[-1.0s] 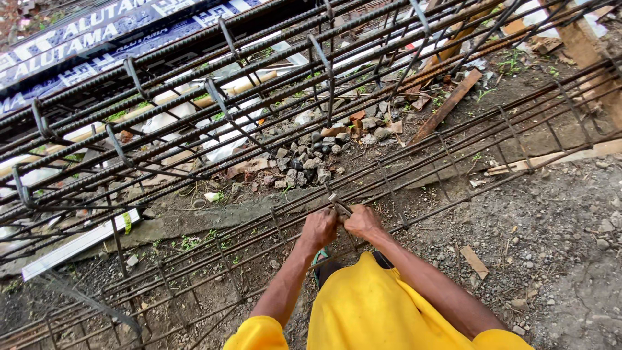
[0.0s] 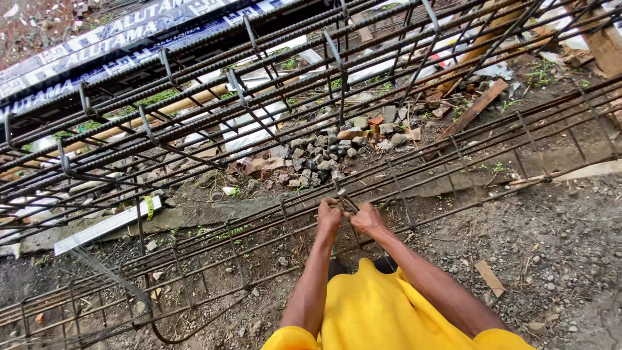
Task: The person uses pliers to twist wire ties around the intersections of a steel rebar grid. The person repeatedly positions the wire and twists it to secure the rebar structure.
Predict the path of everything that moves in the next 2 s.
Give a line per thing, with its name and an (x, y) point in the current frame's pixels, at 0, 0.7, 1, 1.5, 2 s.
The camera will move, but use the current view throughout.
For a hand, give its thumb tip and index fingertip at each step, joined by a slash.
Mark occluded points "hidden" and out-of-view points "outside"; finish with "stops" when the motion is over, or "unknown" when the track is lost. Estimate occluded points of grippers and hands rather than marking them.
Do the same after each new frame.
left hand: (339, 213)/(340, 203) (340, 208)/(336, 203) (342, 204)/(335, 197) (337, 204)/(327, 194) (337, 212)/(333, 202)

